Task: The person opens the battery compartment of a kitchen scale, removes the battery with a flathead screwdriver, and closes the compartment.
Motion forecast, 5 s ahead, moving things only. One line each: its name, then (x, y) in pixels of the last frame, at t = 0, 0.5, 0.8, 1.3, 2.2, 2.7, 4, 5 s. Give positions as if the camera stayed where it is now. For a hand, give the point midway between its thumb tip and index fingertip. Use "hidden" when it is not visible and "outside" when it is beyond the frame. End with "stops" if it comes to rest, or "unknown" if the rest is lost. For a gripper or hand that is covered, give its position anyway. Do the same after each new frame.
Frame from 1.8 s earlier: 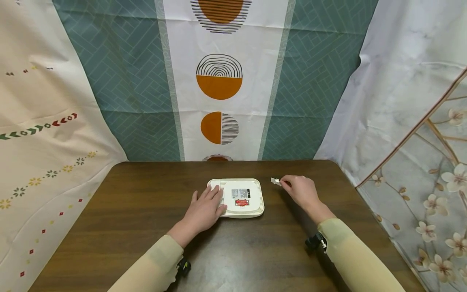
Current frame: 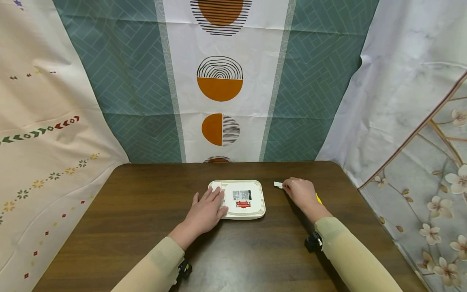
right hand: (283, 187) (280, 188) (278, 190) (278, 188) (282, 187) (296, 192) (315, 201) (323, 204)

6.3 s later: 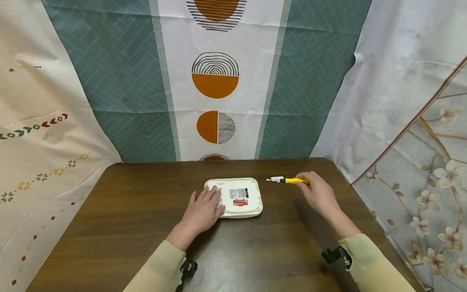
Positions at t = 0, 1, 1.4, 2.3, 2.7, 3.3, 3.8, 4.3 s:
yellow-handled flathead screwdriver: (290, 180) (267, 193) (265, 193) (266, 193) (268, 193) (270, 192) (267, 195) (266, 195)
right hand: (294, 182) (271, 193) (268, 193) (270, 192) (272, 194) (274, 192) (272, 194) (270, 194)

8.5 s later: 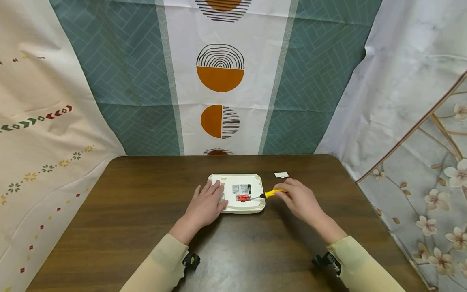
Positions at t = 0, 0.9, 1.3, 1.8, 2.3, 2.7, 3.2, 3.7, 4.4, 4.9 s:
yellow-handled flathead screwdriver: (269, 194) (276, 196) (279, 193) (287, 188) (297, 186) (305, 187) (312, 188) (313, 190) stops
right hand: (272, 194) (281, 198) (284, 196) (291, 194) (301, 192) (309, 192) (316, 195) (318, 196) (317, 198) (308, 187)

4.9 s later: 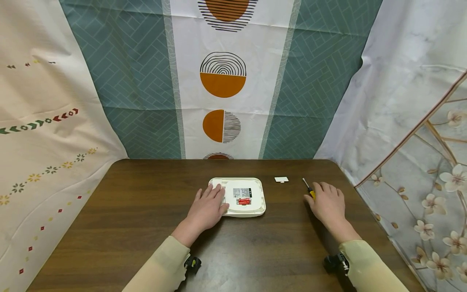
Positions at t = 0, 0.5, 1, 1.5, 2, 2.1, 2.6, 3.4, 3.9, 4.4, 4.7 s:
right hand: (308, 191) (291, 186) (274, 188) (258, 191) (248, 198) (248, 199) (247, 202) (248, 202) stops

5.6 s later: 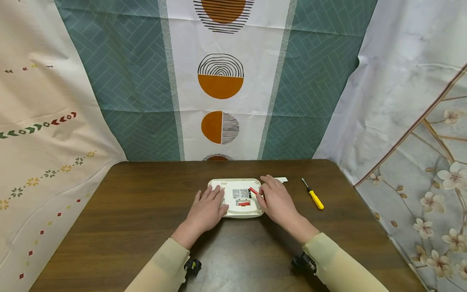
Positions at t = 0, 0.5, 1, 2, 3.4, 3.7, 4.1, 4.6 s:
red battery: (254, 191) (263, 191) (273, 190) (289, 192) stops
right hand: (259, 198) (266, 197) (276, 196) (294, 197) (296, 198) (295, 198) (295, 198) (288, 189)

